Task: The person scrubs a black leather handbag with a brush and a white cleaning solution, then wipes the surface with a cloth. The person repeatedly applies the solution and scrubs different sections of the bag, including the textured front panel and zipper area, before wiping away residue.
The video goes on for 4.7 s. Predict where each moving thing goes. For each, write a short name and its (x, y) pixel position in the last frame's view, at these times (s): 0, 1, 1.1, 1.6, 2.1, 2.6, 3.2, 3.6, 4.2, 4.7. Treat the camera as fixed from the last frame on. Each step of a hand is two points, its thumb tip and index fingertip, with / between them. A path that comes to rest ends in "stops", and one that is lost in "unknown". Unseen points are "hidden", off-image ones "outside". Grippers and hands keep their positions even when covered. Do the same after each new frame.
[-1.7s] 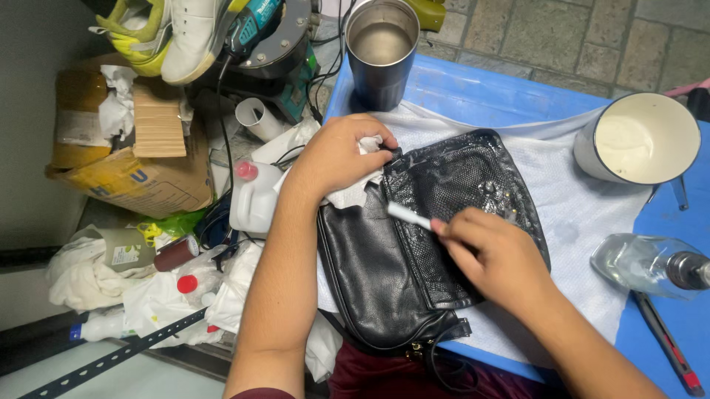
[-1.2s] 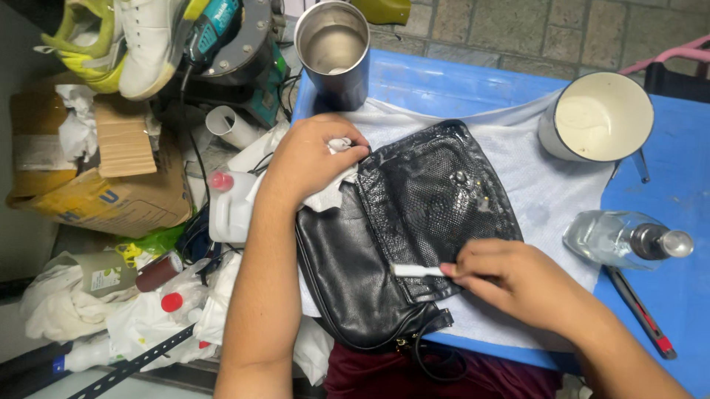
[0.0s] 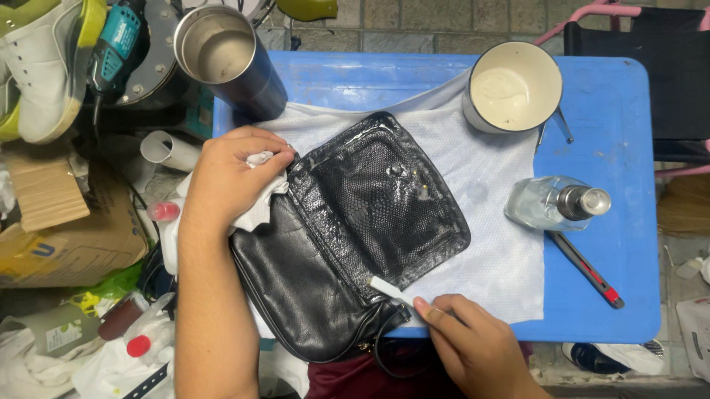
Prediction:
white toothbrush: (417, 303) (454, 275) (478, 265) (438, 239) (516, 124) (507, 119) (411, 235) (411, 277) (418, 290) (363, 219)
right hand: (433, 321)/(419, 297) (467, 281)/(463, 266) (477, 282)/(477, 271) (448, 265)/(440, 243) (519, 162)/(521, 138) (518, 119)/(525, 129) (424, 249)/(416, 231) (428, 284)/(418, 265) (436, 311)/(426, 293) (379, 240)/(369, 225)

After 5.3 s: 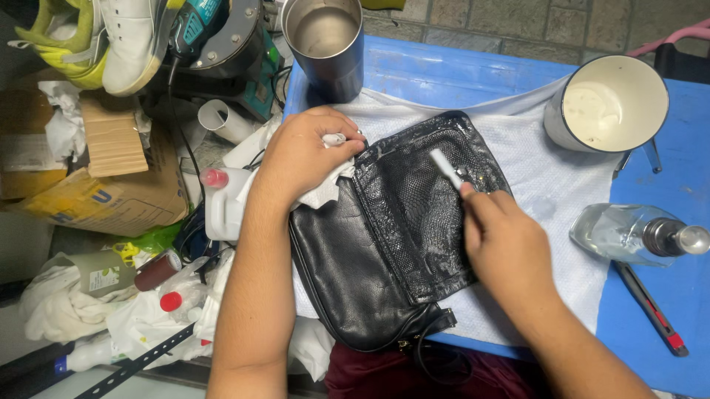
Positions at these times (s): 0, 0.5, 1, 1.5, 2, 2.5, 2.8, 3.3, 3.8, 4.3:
white toothbrush: (463, 187) (454, 176) (437, 229) (455, 186) (433, 211) (618, 120) (600, 124) (448, 223) (449, 270) (522, 241)
right hand: (463, 214)/(459, 197) (458, 195)/(454, 177) (451, 246)/(440, 227) (461, 219)/(454, 203) (447, 230)/(439, 215) (629, 148)/(626, 130) (601, 126)/(602, 137) (461, 255)/(451, 234) (462, 287)/(451, 259) (517, 274)/(514, 251)

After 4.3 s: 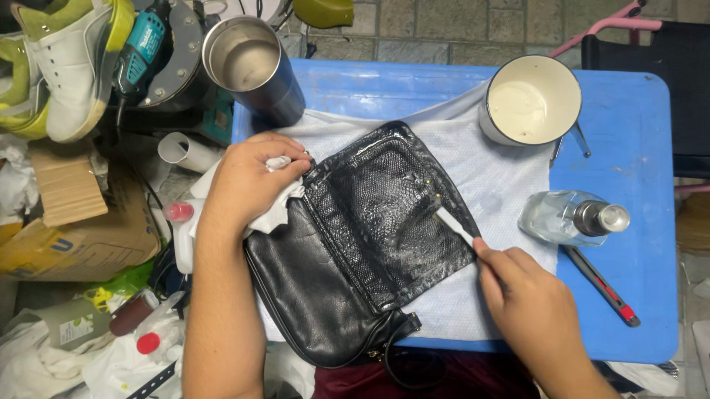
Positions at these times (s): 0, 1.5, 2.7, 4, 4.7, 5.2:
white toothbrush: (474, 242) (372, 233) (397, 242) (433, 305) (461, 247) (429, 267)
right hand: (472, 274)/(468, 251) (388, 261)/(377, 237) (412, 255)/(401, 226) (448, 330)/(430, 304) (470, 287)/(466, 262) (442, 283)/(435, 261)

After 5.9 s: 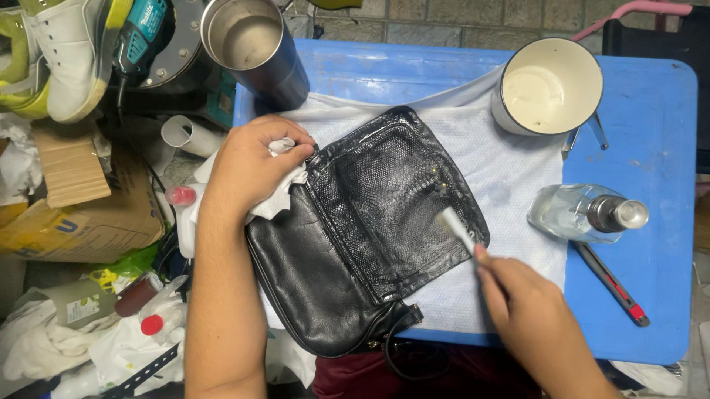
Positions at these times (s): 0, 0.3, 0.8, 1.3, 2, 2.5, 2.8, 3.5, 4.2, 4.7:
white toothbrush: (475, 249) (423, 210) (392, 177) (433, 187) (400, 197) (542, 131) (551, 108) (381, 208) (378, 216) (355, 211)
right hand: (475, 273)/(475, 252) (442, 233)/(435, 211) (401, 211)/(398, 195) (445, 218)/(443, 199) (415, 217)/(406, 192) (544, 139)/(544, 146) (530, 153)/(539, 138) (392, 218)/(384, 199) (400, 240)/(388, 221) (384, 238)/(366, 216)

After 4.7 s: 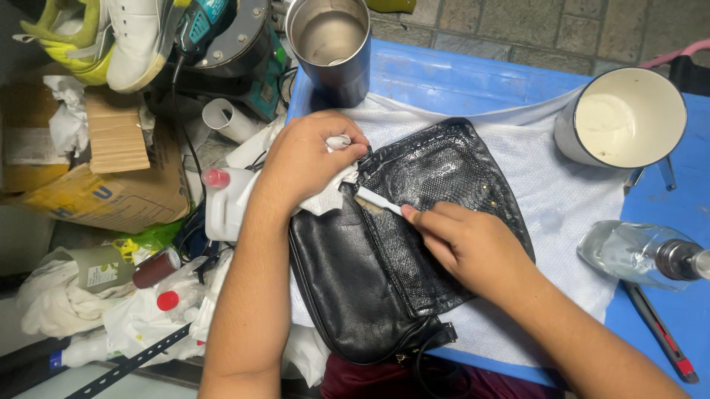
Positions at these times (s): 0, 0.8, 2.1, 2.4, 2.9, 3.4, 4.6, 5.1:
white toothbrush: (402, 211) (437, 230) (489, 265) (526, 240) (530, 190) stops
small white wiping cloth: (331, 185) (328, 177) (319, 176) (322, 177) (342, 195) (445, 162) (383, 177) (427, 274)
left hand: (363, 152)/(361, 145) (359, 137)/(357, 130) (351, 136)/(351, 128) (349, 142)/(342, 129) (357, 214)/(333, 143) (378, 175)/(379, 136) (348, 157)/(355, 141) (359, 155)/(354, 145)
right hand: (426, 241)/(410, 217) (461, 261)/(447, 236) (498, 292)/(496, 268) (536, 277)/(533, 242) (503, 239)/(517, 190) (440, 197)/(431, 156) (372, 198)/(362, 141) (416, 314)/(390, 271)

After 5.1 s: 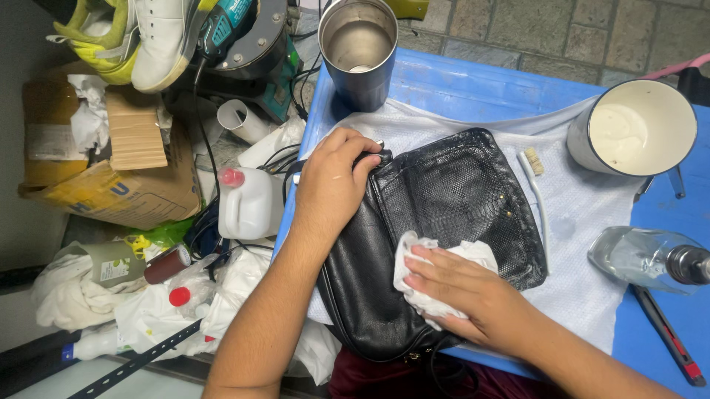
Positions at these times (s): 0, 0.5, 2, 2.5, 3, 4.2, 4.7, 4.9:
small white wiping cloth: (442, 277) (444, 166) (495, 252) (502, 182) (448, 223) (431, 212) (437, 224) (438, 200)
right hand: (430, 316)/(406, 274) (427, 177)/(408, 136) (468, 271)/(468, 233) (468, 193)/(478, 157) (427, 248)/(417, 211) (403, 238)/(399, 207) (413, 239)/(412, 218) (405, 191)/(406, 171)

